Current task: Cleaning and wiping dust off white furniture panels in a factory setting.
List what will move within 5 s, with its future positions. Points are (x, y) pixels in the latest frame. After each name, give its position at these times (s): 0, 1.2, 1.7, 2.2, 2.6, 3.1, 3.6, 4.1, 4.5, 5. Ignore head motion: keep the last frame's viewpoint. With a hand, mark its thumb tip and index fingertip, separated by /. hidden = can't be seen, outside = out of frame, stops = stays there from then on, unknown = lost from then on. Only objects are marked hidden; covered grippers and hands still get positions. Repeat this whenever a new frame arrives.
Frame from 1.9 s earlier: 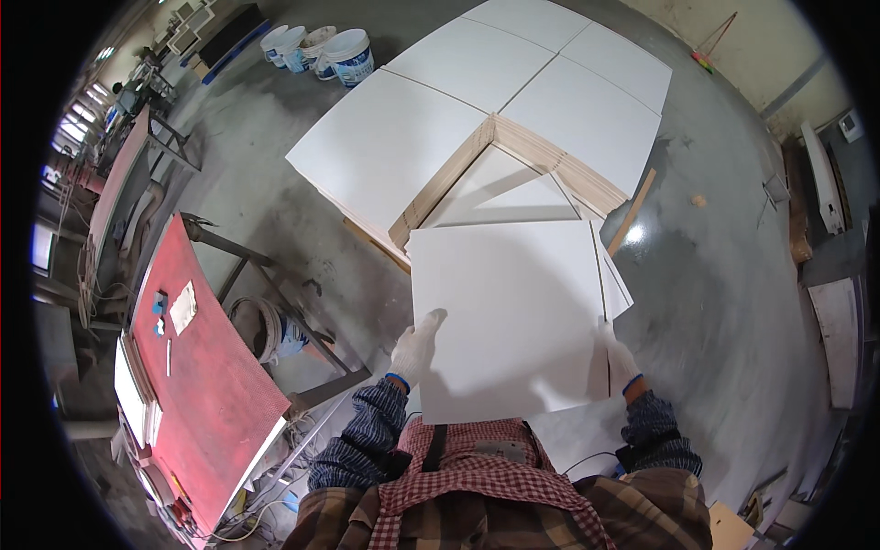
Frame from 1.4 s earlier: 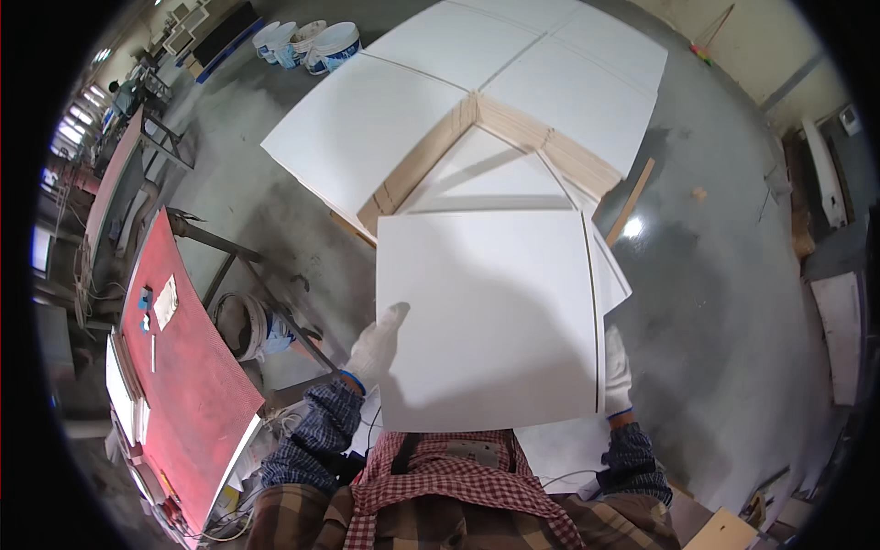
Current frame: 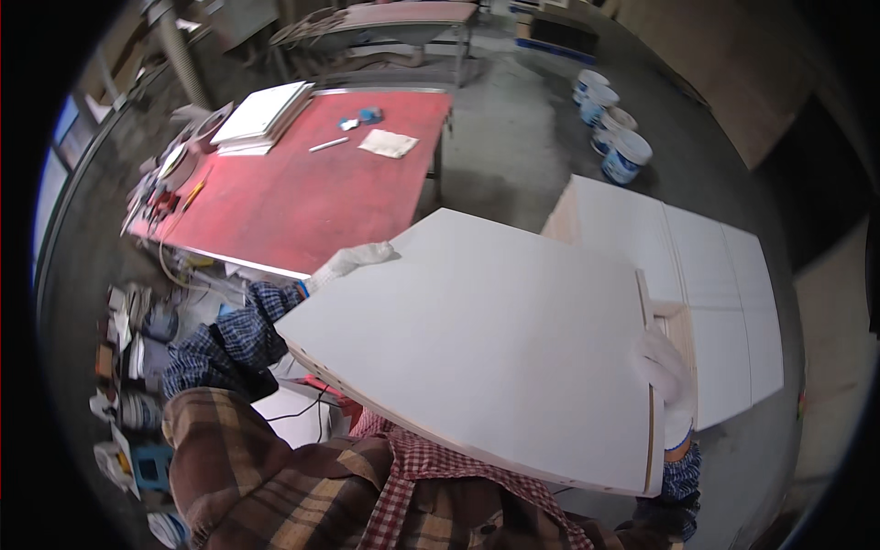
stack of white panels: (488, 344) (287, 212) (299, 193) (318, 232) (320, 235) hidden hidden hidden hidden hidden
beige wiping cloth: (388, 143) (388, 143) (388, 143) (388, 143) (388, 143) (388, 143) (390, 145) (318, 256) (325, 230) (299, 235)
left hand: (389, 244)/(397, 261) (218, 234)/(227, 230) (227, 217)/(227, 216) (259, 210)/(263, 231) (275, 225)/(273, 228) (232, 171)/(235, 177) (268, 234)/(261, 230) (266, 229)/(266, 225) (265, 240)/(267, 236) (266, 239)/(269, 233)
right hand: (629, 382)/(634, 362) (344, 214)/(354, 202) (336, 203)/(365, 194) (375, 217)/(386, 251) (380, 219)/(395, 244) (373, 164)/(385, 149) (382, 149)/(389, 141) (303, 274)/(309, 254) (311, 235)/(321, 217) (278, 229)/(291, 215)

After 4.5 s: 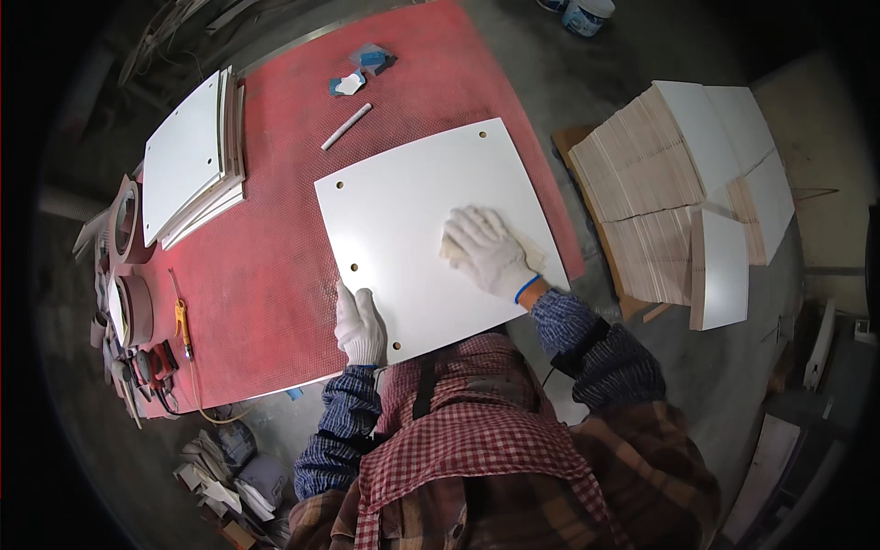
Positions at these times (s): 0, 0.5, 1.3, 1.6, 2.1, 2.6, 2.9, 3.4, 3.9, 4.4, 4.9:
beige wiping cloth: (488, 243) (433, 267) (546, 270) (492, 284) (514, 161) (366, 195) (393, 288) (412, 315) (437, 246) (382, 191) (474, 152)
left hand: (367, 300)/(365, 293) (362, 296)/(348, 283) (355, 295)/(357, 290) (360, 295)/(360, 287) (363, 298)/(367, 296) (369, 297)/(345, 283) (325, 299)/(325, 286) (354, 233)/(334, 213) (334, 280)/(327, 265) (378, 334)/(362, 314) (374, 334)/(359, 314)
right hand: (456, 257)/(453, 225) (387, 277)/(386, 245) (507, 262)/(520, 230) (444, 287)/(452, 251) (466, 145)/(484, 118) (323, 231)/(313, 203) (362, 333)/(339, 308) (395, 344)/(375, 319) (398, 289)/(378, 264) (341, 228)/(327, 202) (431, 141)/(440, 115)

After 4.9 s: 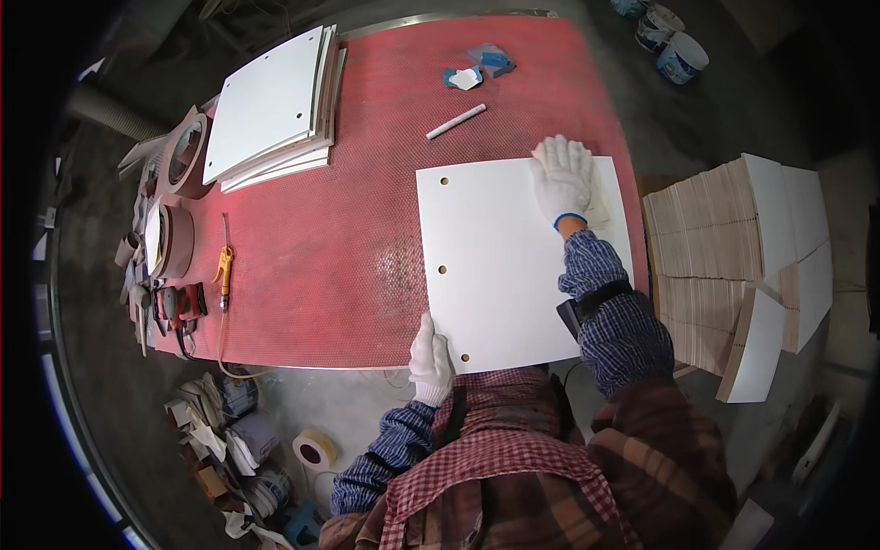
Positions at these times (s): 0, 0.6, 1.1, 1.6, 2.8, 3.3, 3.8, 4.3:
white panel with drilled holes: (525, 261) (525, 261) (525, 261) (525, 261) (518, 286) (523, 302) (554, 265) (538, 122)
beige wiping cloth: (573, 183) (481, 340) (517, 320) (567, 188) (605, 347) (599, 394) (692, 285) (648, 214)
left hand: (434, 338)/(424, 315) (391, 292)/(392, 274) (433, 279)/(420, 258) (423, 283)/(411, 261) (418, 309)/(410, 288) (424, 347)/(444, 323) (415, 297)/(414, 246) (405, 156)/(406, 161)
right hand: (536, 161)/(549, 138) (436, 375)/(422, 348) (463, 341)/(457, 311) (515, 181)/(516, 155) (604, 351)/(625, 332) (631, 367)/(620, 355) (723, 281)/(718, 260) (682, 166)/(669, 156)

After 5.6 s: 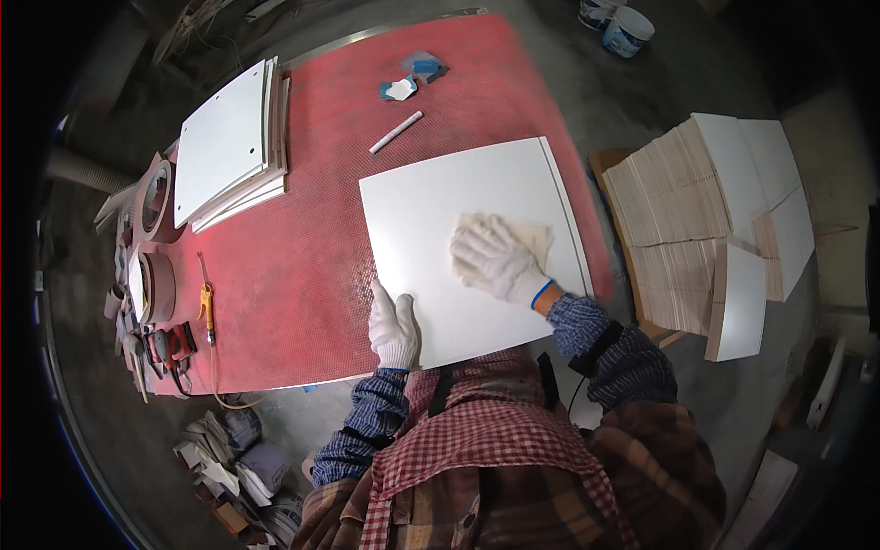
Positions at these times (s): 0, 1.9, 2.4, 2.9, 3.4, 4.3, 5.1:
beige wiping cloth: (506, 247) (482, 327) (558, 223) (396, 190) (409, 242) (491, 305) (493, 160)
left hand: (408, 302)/(377, 283) (394, 282)/(378, 264) (379, 295)/(373, 285) (392, 287)/(372, 270) (393, 296)/(385, 284) (389, 271)/(378, 263) (396, 282)/(380, 273)
right hand: (465, 280)/(454, 244) (457, 349)/(448, 318) (522, 226)/(532, 193) (366, 232)/(355, 207) (389, 289)/(369, 265) (469, 342)/(453, 317) (469, 95)/(475, 72)

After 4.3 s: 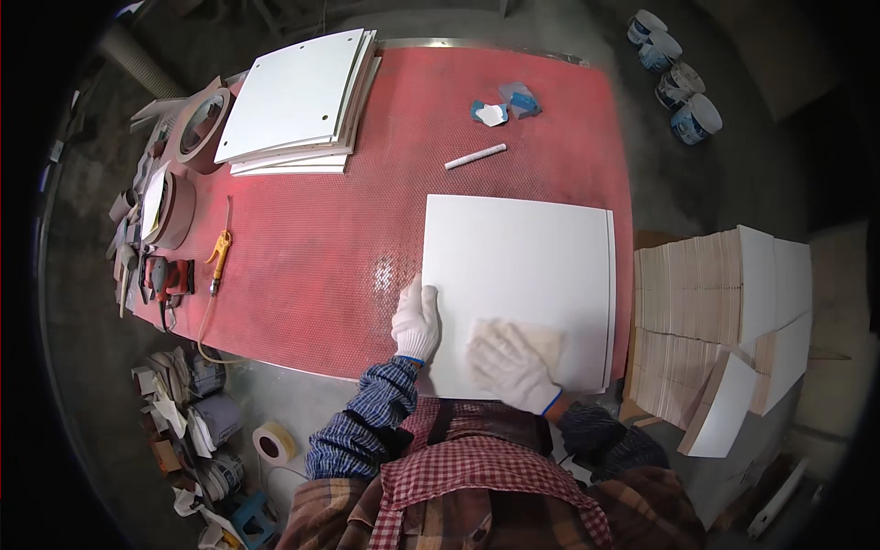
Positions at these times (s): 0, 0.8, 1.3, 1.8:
beige wiping cloth: (517, 352) (563, 218) stops
right hand: (482, 379)/(474, 350) (559, 145)/(570, 124) (530, 111)/(541, 92) (529, 103)/(537, 97)

